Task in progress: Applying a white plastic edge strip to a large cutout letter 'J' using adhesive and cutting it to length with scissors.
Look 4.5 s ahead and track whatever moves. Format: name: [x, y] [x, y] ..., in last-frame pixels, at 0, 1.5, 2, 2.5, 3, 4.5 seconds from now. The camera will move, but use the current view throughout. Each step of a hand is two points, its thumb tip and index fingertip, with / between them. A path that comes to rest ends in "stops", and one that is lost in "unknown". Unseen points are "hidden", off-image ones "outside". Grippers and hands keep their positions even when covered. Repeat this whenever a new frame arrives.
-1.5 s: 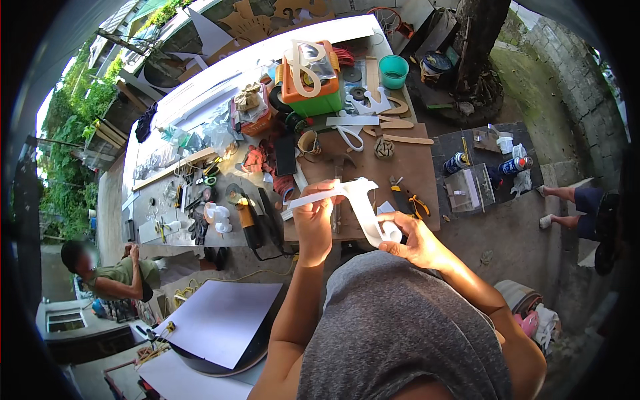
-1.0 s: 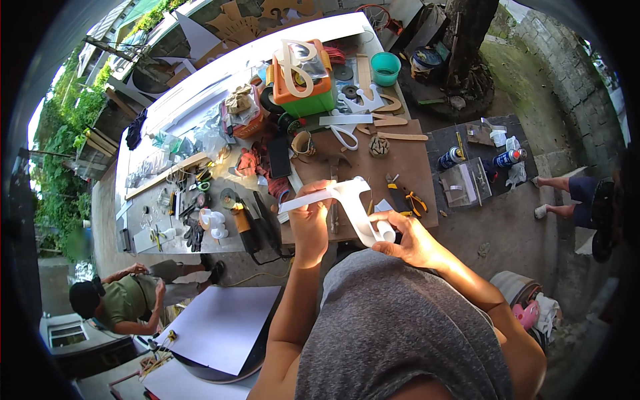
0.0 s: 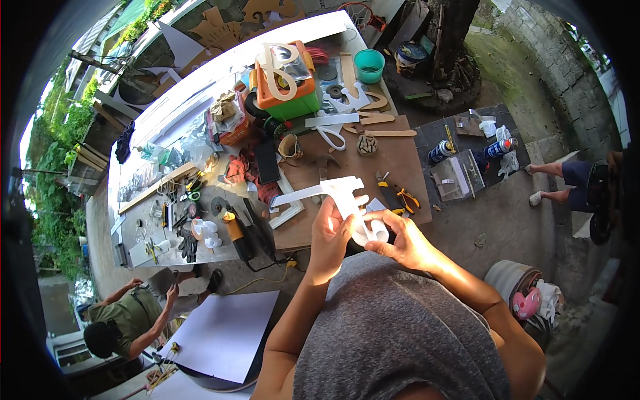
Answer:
white cutout letter J with plastic edge strip: [347, 202] [351, 210] [350, 209] [351, 207] [350, 206] [325, 222]
left hand: [352, 211]/[351, 191] [363, 218]/[359, 204] [364, 217]/[359, 204] [365, 216]/[360, 204] [364, 216]/[359, 201] [350, 236]/[350, 215]
right hand: [367, 249]/[365, 220] [370, 254]/[374, 227] [370, 254]/[374, 227] [370, 253]/[374, 226] [369, 251]/[374, 223] [354, 240]/[357, 208]

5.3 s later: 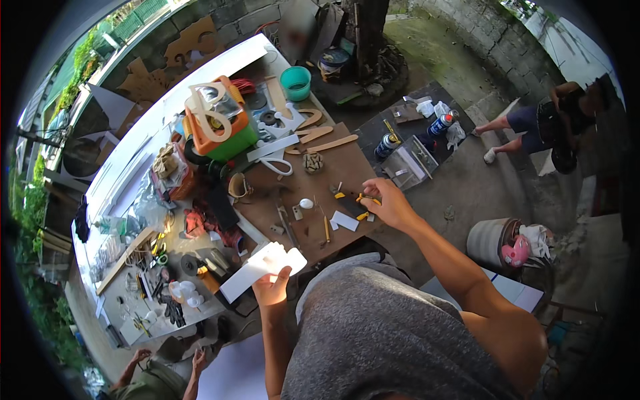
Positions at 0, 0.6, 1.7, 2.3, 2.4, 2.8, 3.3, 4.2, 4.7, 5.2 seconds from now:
white cutout letter J with plastic edge strip: [268, 266] [291, 268] [301, 275] [303, 275] [302, 274] [304, 271] [308, 263] [308, 270] stops
left hand: [289, 268]/[270, 250] [318, 264]/[302, 255] [326, 268]/[304, 260] [328, 267]/[305, 259] [328, 267]/[305, 259] [328, 264]/[305, 256] [335, 259]/[317, 254] [335, 265]/[322, 262] [335, 265]/[322, 259] [336, 265]/[320, 256]
right hand: [365, 202]/[368, 185] [395, 149]/[399, 141] [395, 150]/[395, 149] [393, 152]/[396, 148] [392, 152]/[396, 146] [407, 152]/[411, 144] [412, 170]/[414, 164] [411, 166]/[411, 163] stops

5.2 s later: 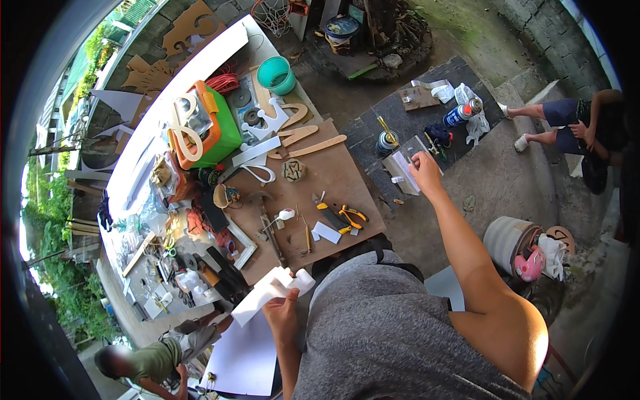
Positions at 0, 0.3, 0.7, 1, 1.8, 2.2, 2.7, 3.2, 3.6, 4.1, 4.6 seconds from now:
white cutout letter J with plastic edge strip: [272, 290] [271, 290] [270, 289] [271, 289] [273, 290] [272, 285] [265, 269] [239, 279] [240, 278] [244, 275] [244, 274]
left hand: [296, 288]/[285, 276] [296, 287]/[286, 276] [293, 287]/[286, 276] [294, 287]/[286, 277] [297, 288]/[289, 278] [294, 283]/[293, 283] [284, 268]/[283, 260] [256, 282]/[251, 270] [260, 286]/[253, 271] [259, 283]/[255, 269] [256, 280]/[253, 266]
right hand: [410, 166]/[414, 160] [411, 165]/[414, 161] [412, 165]/[414, 161] [411, 165]/[414, 161] [412, 165]/[417, 154] [408, 157]/[414, 147] [369, 196]/[368, 187] [330, 227]/[327, 220] [323, 244]/[321, 238] [316, 257]/[315, 251] [317, 264]/[314, 258]

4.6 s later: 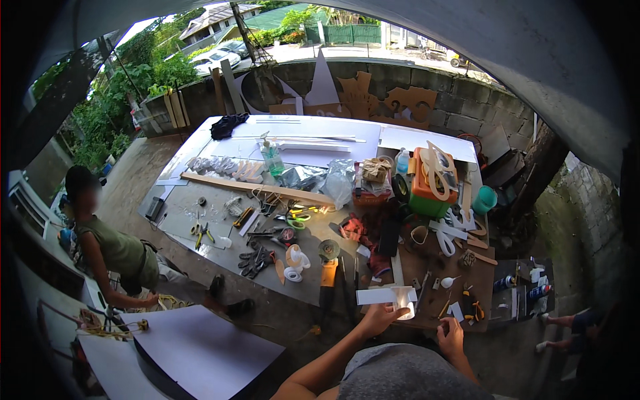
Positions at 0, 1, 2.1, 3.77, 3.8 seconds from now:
white cutout letter J with plastic edge strip: [390, 298] [397, 298] [399, 292] [390, 282] [395, 282]
left hand: [406, 309]/[404, 298] [411, 311]/[410, 298] [413, 307]/[413, 295] [392, 299]/[393, 292] [397, 298]/[399, 290]

